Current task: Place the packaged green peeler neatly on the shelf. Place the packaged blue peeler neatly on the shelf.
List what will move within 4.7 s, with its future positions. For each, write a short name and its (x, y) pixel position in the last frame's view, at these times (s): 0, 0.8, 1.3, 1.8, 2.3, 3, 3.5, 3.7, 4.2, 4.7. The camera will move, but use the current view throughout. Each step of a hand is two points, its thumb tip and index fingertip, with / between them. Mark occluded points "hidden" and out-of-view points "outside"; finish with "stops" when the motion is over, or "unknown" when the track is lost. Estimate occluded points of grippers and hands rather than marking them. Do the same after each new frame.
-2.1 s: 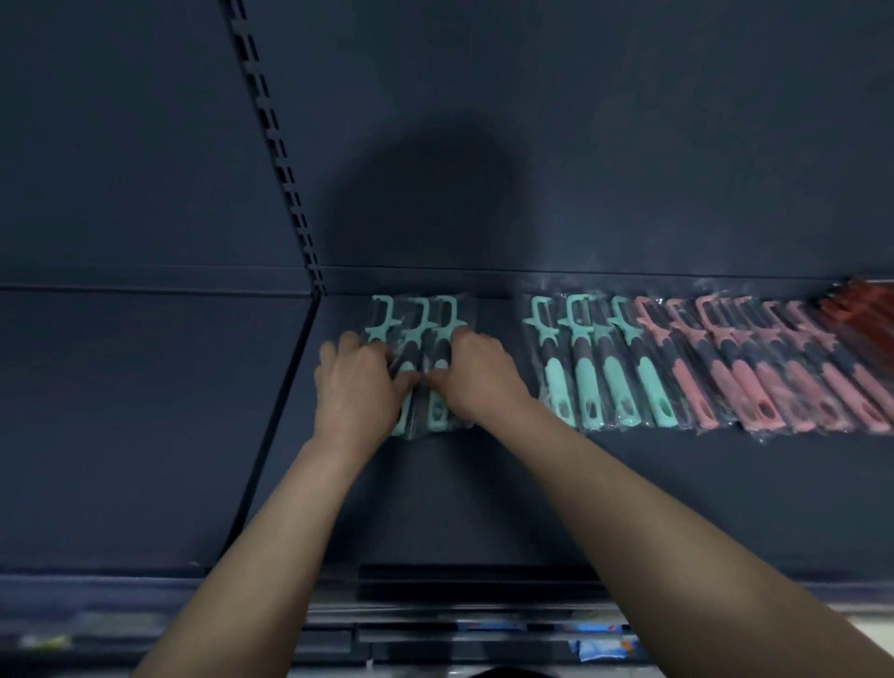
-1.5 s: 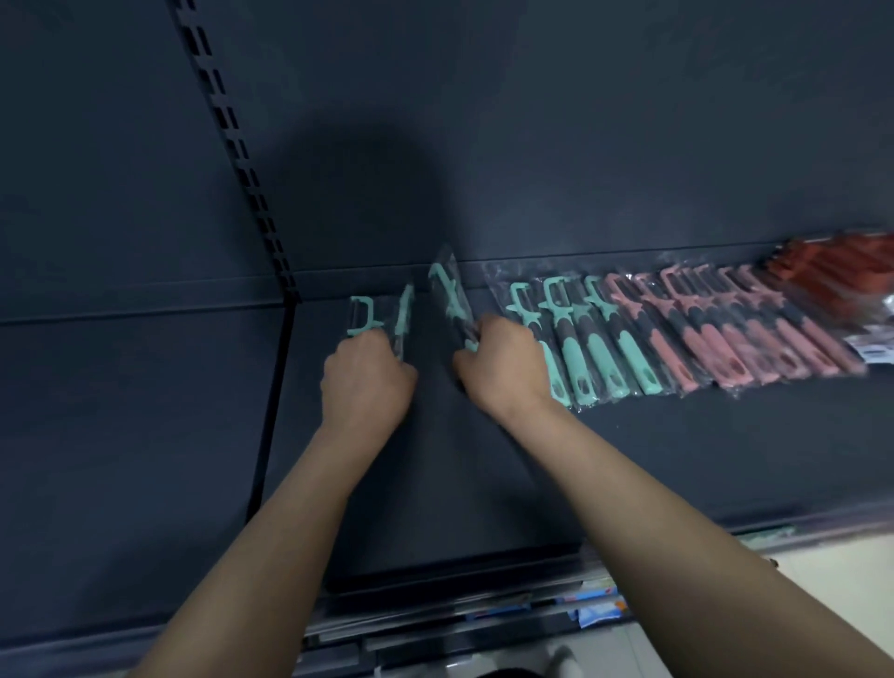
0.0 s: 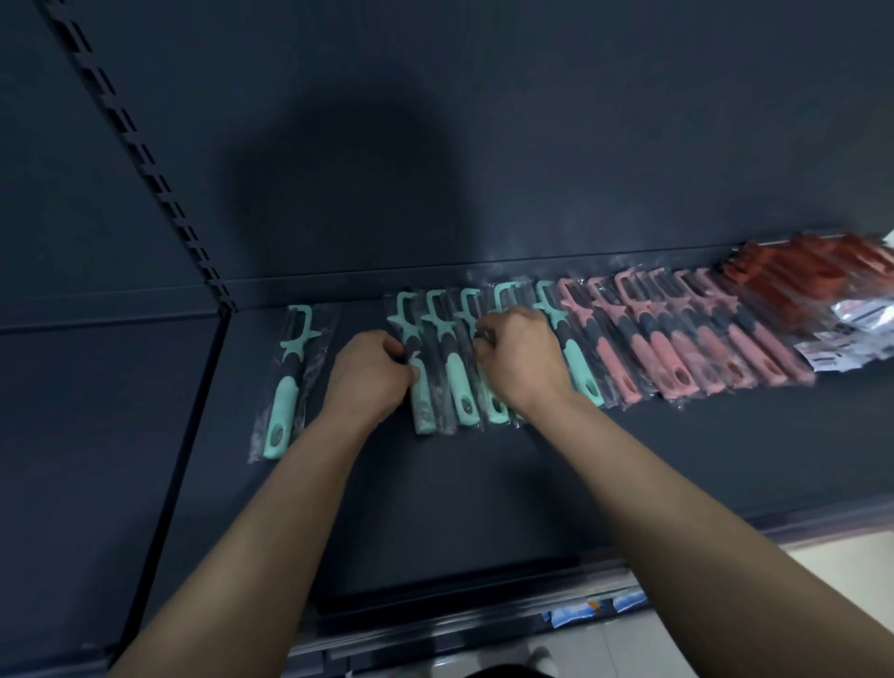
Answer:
packaged green peeler: (289, 380) (291, 345) (326, 362) (379, 362) stops
left hand: (417, 366)/(410, 356) (329, 361)/(307, 346) (331, 366)/(334, 375) (373, 365)/(364, 357) (369, 356)/(362, 340) outside outside outside outside outside
right hand: (485, 334)/(481, 329) (427, 337)/(432, 324) (422, 347)/(422, 338) (429, 358)/(434, 344) (433, 331)/(434, 314) (46, 418)/(86, 376) outside outside outside outside

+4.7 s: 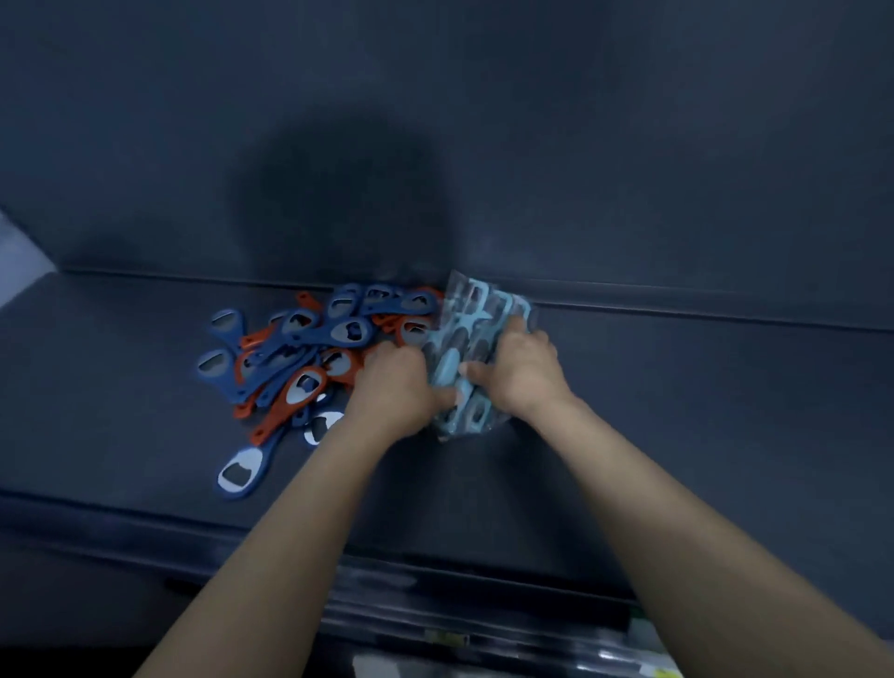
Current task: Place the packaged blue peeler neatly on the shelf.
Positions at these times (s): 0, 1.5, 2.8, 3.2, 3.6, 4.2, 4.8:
bunch of packaged blue peelers: (472, 356) (570, 389) outside outside outside outside outside
left hand: (462, 393)/(427, 373) (555, 416)/(505, 365) outside outside outside outside outside
right hand: (462, 364)/(516, 319) (611, 365)/(614, 354) outside outside outside outside outside

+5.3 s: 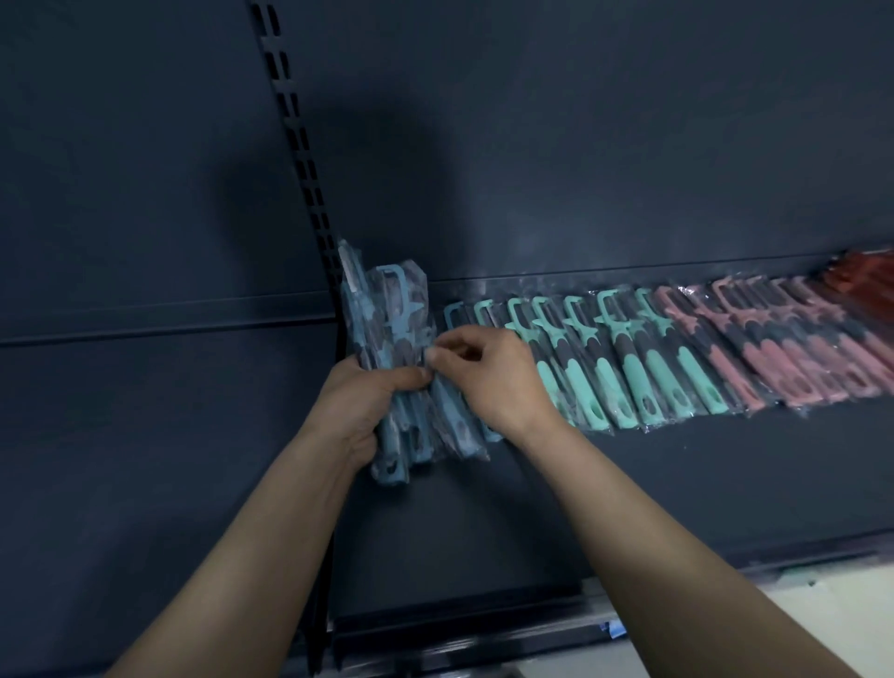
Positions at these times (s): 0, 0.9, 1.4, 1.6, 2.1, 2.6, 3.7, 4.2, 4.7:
bunch of packaged blue peelers: (388, 366) (362, 371) (369, 370) (369, 370) (354, 372) (345, 373) (344, 376) (336, 381) (330, 366)
packaged blue peeler: hidden hidden hidden hidden (401, 372) (428, 360) (426, 377) stops
packaged blue peeler: hidden hidden hidden hidden hidden hidden hidden (378, 372) (399, 375)
left hand: (433, 379)/(427, 355) (403, 380)/(402, 368) (409, 380)/(405, 366) (408, 380)/(403, 367) (403, 383)/(404, 363) (387, 381)/(385, 366) (382, 375)/(381, 370) (374, 379)/(384, 365) (359, 357)/(368, 357)
right hand: (431, 347)/(433, 343) (440, 367)/(446, 359) (447, 365)/(441, 364) (451, 362)/(446, 364) (388, 356)/(402, 357) (426, 352)/(442, 341) (434, 360)/(431, 354) (373, 368)/(383, 384) (393, 361)/(383, 350)

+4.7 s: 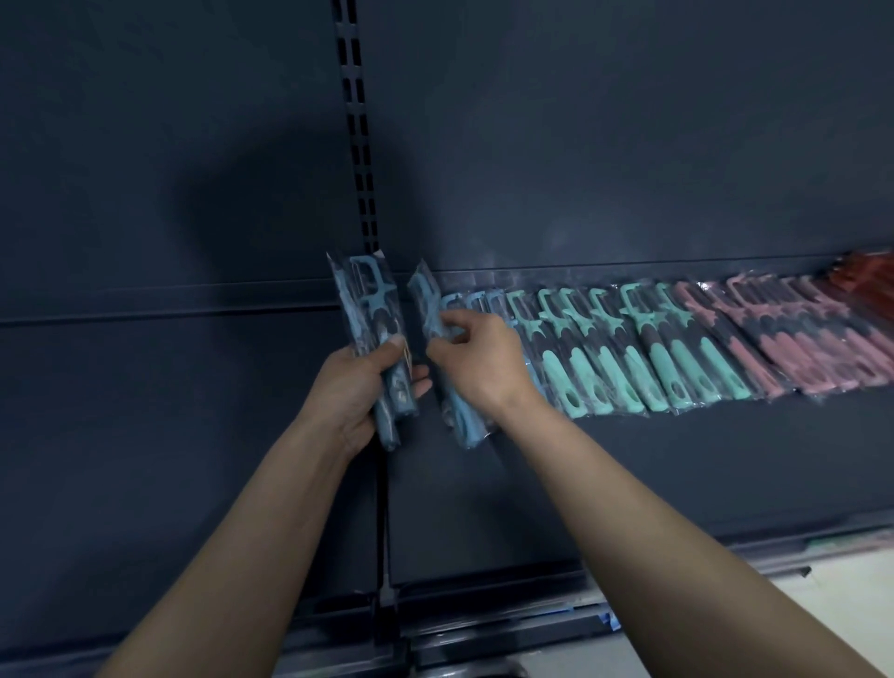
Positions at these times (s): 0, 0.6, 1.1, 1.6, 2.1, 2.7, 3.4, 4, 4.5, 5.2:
packaged blue peeler: hidden hidden (390, 350) (417, 352) (434, 352) (416, 352) (416, 366) (423, 364) stops
packaged blue peeler: hidden hidden hidden (372, 365) (368, 365) (359, 365) (374, 354) (391, 366) stops
left hand: (406, 338)/(413, 339) (403, 350)/(406, 350) (404, 361)/(403, 361) (417, 365)/(423, 365) (384, 352)/(404, 356) (372, 362)/(348, 344) (374, 348)/(389, 349) (380, 354)/(395, 332) (437, 361)/(419, 329) (431, 347)/(417, 329)
right hand: (440, 342)/(429, 332) (445, 354)/(439, 354) (440, 339)/(440, 333) (414, 337)/(427, 318) (427, 344)/(439, 319) (417, 345)/(416, 320) (437, 342)/(423, 328) (457, 342)/(447, 336) (485, 343)/(470, 339) (576, 354)/(560, 344)

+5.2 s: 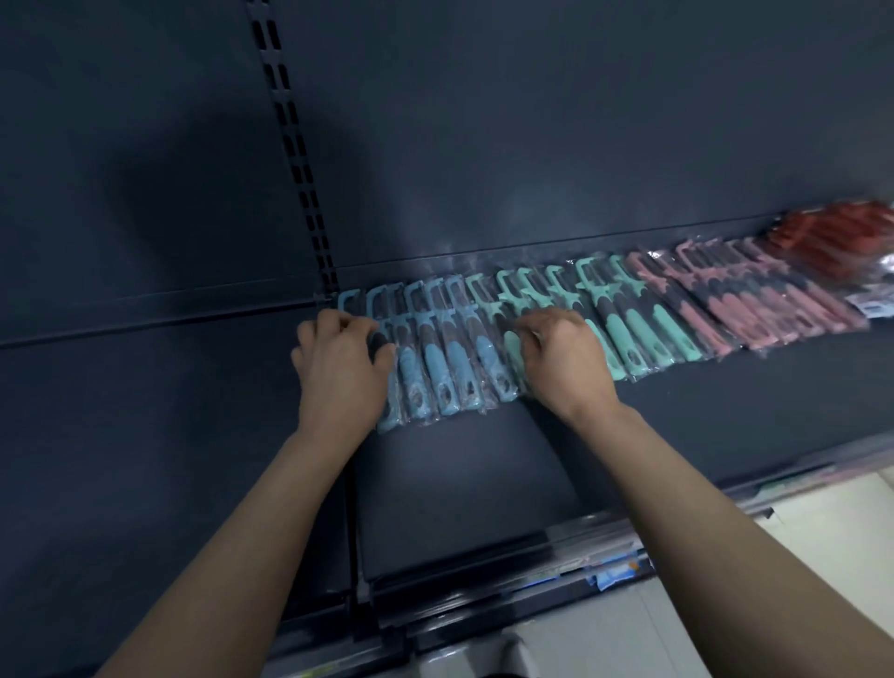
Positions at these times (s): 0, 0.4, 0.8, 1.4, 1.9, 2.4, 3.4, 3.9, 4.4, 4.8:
packaged green peeler: (506, 335) (506, 335) (506, 335) (506, 335) (506, 335) (506, 335) (506, 335) (520, 320) (531, 325) (531, 325)
packaged blue peeler: (481, 340) (481, 340) (481, 340) (481, 340) (481, 340) (481, 340) (495, 331) (487, 328) (500, 337) (491, 334)
left hand: (389, 338)/(374, 322) (450, 352)/(454, 338) (380, 364)/(372, 345) (386, 356)/(381, 339) (612, 346)/(592, 315) (637, 360)/(612, 317) (579, 348)/(569, 315) (549, 331)/(524, 302) (444, 344)/(426, 324) (427, 359)/(395, 326)
right hand: (534, 332)/(518, 324) (549, 350)/(553, 368) (541, 339)/(526, 333) (596, 330)/(582, 324) (625, 344)/(609, 319) (632, 343)/(615, 305) (596, 343)/(582, 331) (653, 333)/(631, 301) (520, 331)/(509, 300) (471, 356)/(458, 317)

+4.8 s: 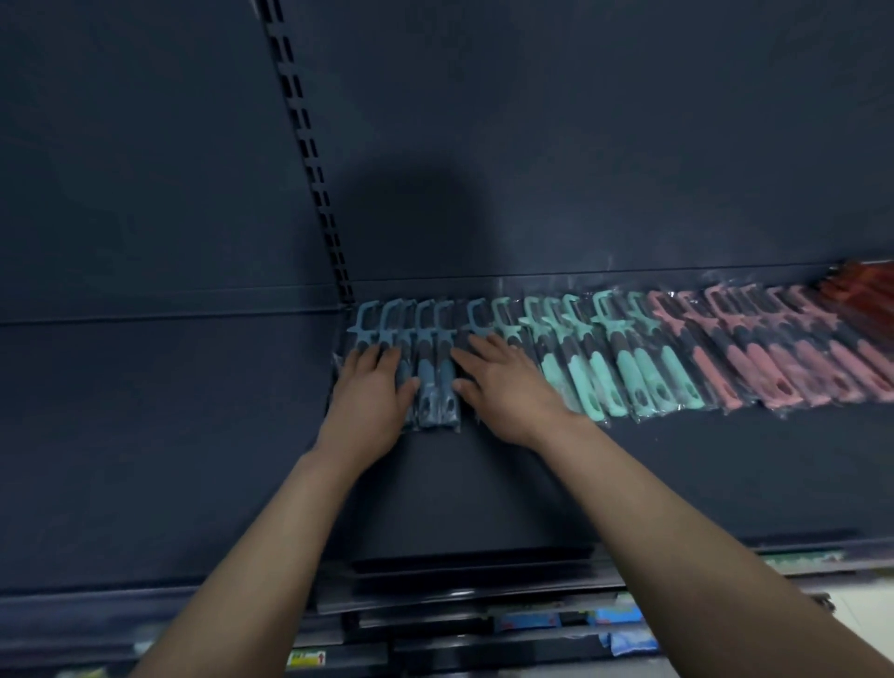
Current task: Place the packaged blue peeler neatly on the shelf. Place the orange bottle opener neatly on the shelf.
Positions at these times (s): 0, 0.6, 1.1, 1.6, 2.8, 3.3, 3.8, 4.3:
packaged blue peeler: (359, 363) (378, 362) (378, 362) (378, 362) hidden hidden hidden hidden
left hand: (412, 373)/(391, 338) (460, 385)/(467, 344) (474, 384)/(470, 344) (377, 377)/(389, 353) outside outside outside outside
right hand: (454, 375)/(452, 337) (503, 382)/(488, 332) (488, 372)/(485, 337) (494, 356)/(496, 349) outside outside outside outside

